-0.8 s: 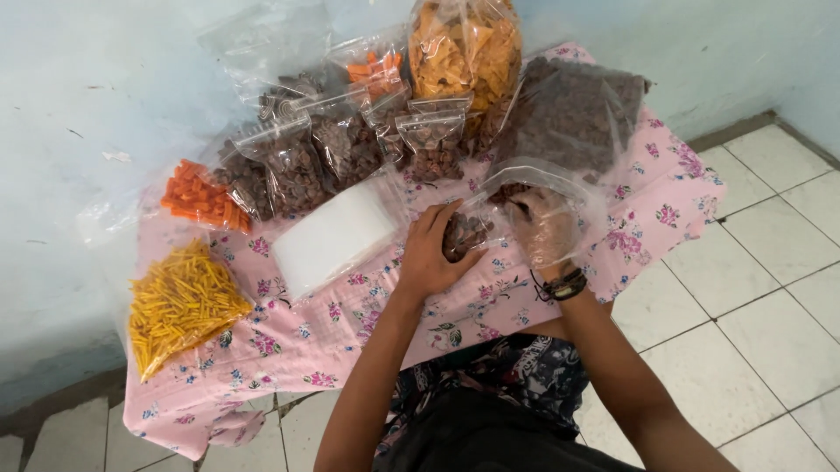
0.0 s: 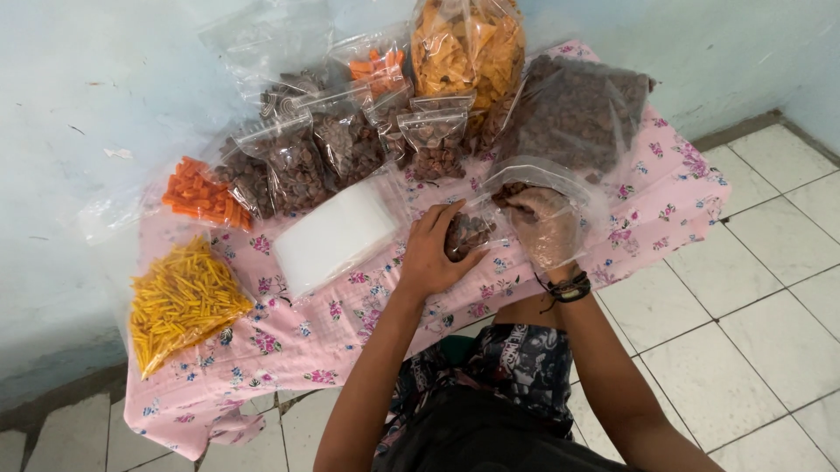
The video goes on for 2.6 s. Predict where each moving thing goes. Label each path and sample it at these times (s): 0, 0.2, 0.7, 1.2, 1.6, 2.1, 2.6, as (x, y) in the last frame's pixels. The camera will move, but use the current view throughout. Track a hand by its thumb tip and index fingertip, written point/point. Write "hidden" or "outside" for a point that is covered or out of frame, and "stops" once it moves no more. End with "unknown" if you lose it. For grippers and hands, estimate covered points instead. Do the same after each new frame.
right hand: (510, 210)/(511, 201) (518, 204)/(517, 198) (518, 205)/(516, 197) (529, 203)/(527, 197) (519, 203)/(519, 193) (524, 208)/(513, 197) (485, 218)/(474, 202)

